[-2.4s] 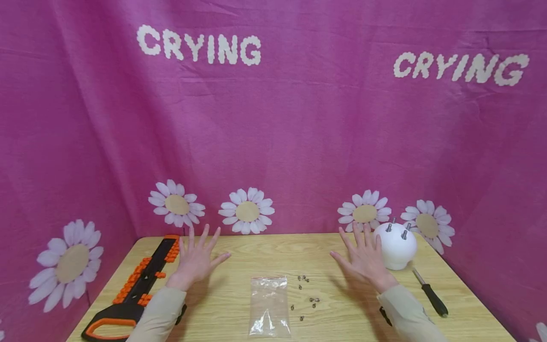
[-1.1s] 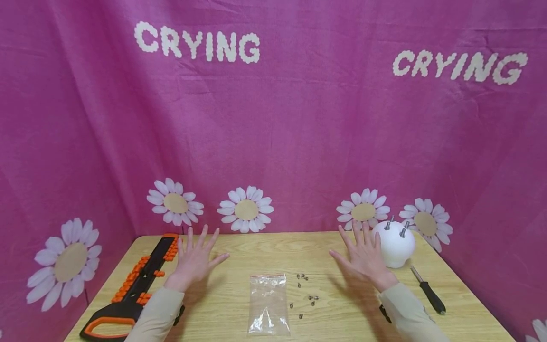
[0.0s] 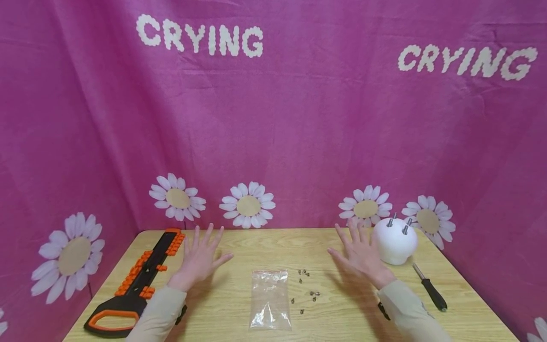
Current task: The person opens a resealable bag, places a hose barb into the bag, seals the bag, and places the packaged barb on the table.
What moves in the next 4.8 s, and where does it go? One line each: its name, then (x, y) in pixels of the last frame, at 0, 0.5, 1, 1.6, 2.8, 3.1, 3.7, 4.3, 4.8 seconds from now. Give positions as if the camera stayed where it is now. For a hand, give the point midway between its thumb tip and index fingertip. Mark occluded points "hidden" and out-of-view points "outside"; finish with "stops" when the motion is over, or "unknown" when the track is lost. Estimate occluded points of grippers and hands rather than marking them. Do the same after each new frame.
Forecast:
left hand: (233, 238) (243, 256) (255, 276) (267, 295) (268, 295) (269, 296) (271, 294) (271, 286) (273, 284)
right hand: (335, 235) (321, 239) (305, 252) (289, 260) (285, 277) (282, 276) (282, 281) (278, 282) (278, 283)

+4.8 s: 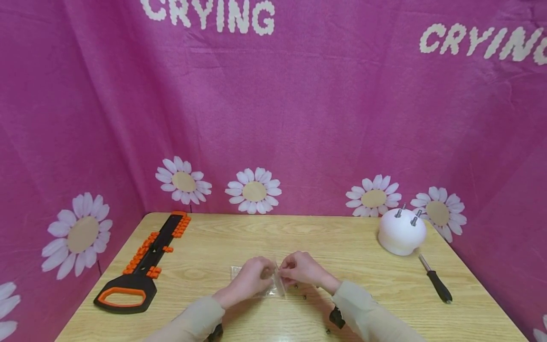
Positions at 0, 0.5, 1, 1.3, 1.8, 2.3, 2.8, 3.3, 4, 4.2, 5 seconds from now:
clear resealable plastic bag: (269, 284) (265, 287) (266, 286) (267, 286) (266, 285) (266, 286) (270, 279) (269, 275) (272, 270) (272, 273) (271, 277)
left hand: (278, 271) (278, 268) (278, 265) (278, 264) (276, 268) (276, 269) (270, 268) (264, 262) (277, 260) (278, 265) (280, 269)

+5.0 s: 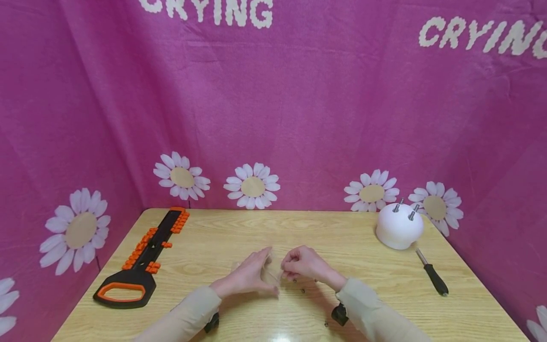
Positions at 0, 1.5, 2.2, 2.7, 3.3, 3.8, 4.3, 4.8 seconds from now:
small metal hose barb: hidden (310, 254) (309, 254) (297, 256) (280, 261) hidden hidden hidden
right hand: (285, 263) (313, 252) (311, 250) (300, 250) (284, 256) (283, 252) (310, 242) (311, 248)

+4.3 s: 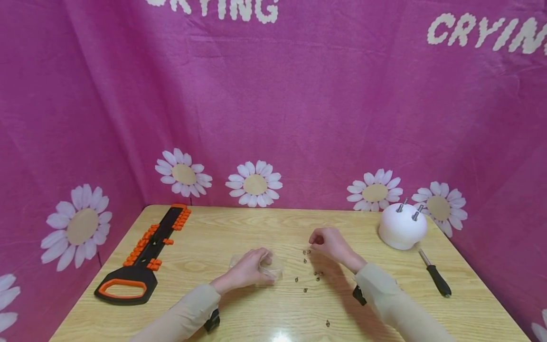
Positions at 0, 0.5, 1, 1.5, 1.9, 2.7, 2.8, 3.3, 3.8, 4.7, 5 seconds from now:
small metal hose barb: (309, 251) (309, 251) (309, 252) (305, 250) (299, 249) (278, 258) (276, 259) hidden hidden hidden hidden
right hand: (312, 241) (313, 247) (311, 248) (308, 247) (302, 246) (282, 254) (280, 255) (283, 251) (305, 241) (307, 246) (306, 248)

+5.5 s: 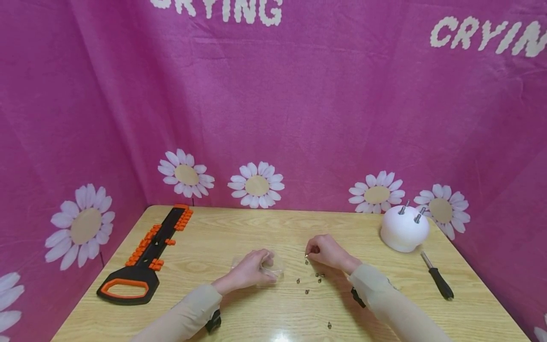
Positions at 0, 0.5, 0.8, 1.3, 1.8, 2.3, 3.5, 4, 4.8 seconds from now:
small metal hose barb: (307, 255) (306, 252) (302, 250) (286, 257) (280, 260) hidden hidden hidden hidden
small metal hose barb: (307, 262) (307, 262) (307, 262) (307, 262) (307, 262) (307, 262) (307, 262) (306, 262) (298, 254)
right hand: (310, 251) (308, 249) (306, 247) (290, 252) (285, 255) (301, 247) (309, 258) (309, 258) (301, 252)

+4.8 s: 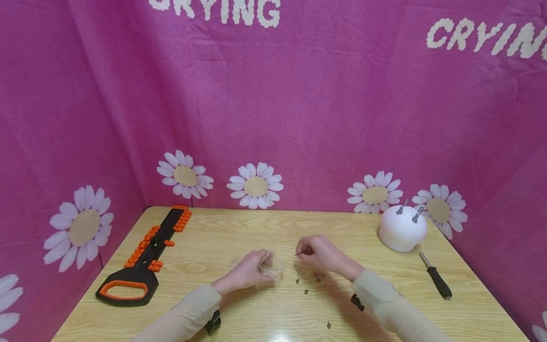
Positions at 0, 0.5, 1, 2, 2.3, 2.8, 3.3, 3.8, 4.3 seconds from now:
small metal hose barb: (297, 254) (280, 260) hidden hidden hidden hidden hidden hidden hidden
small metal hose barb: (322, 276) (322, 276) (322, 276) (322, 276) (322, 276) (322, 276) (323, 271) (314, 258) (295, 253)
right hand: (301, 252) (285, 256) (288, 255) (323, 268) (324, 271) (324, 270) (325, 267) (316, 255) (297, 252)

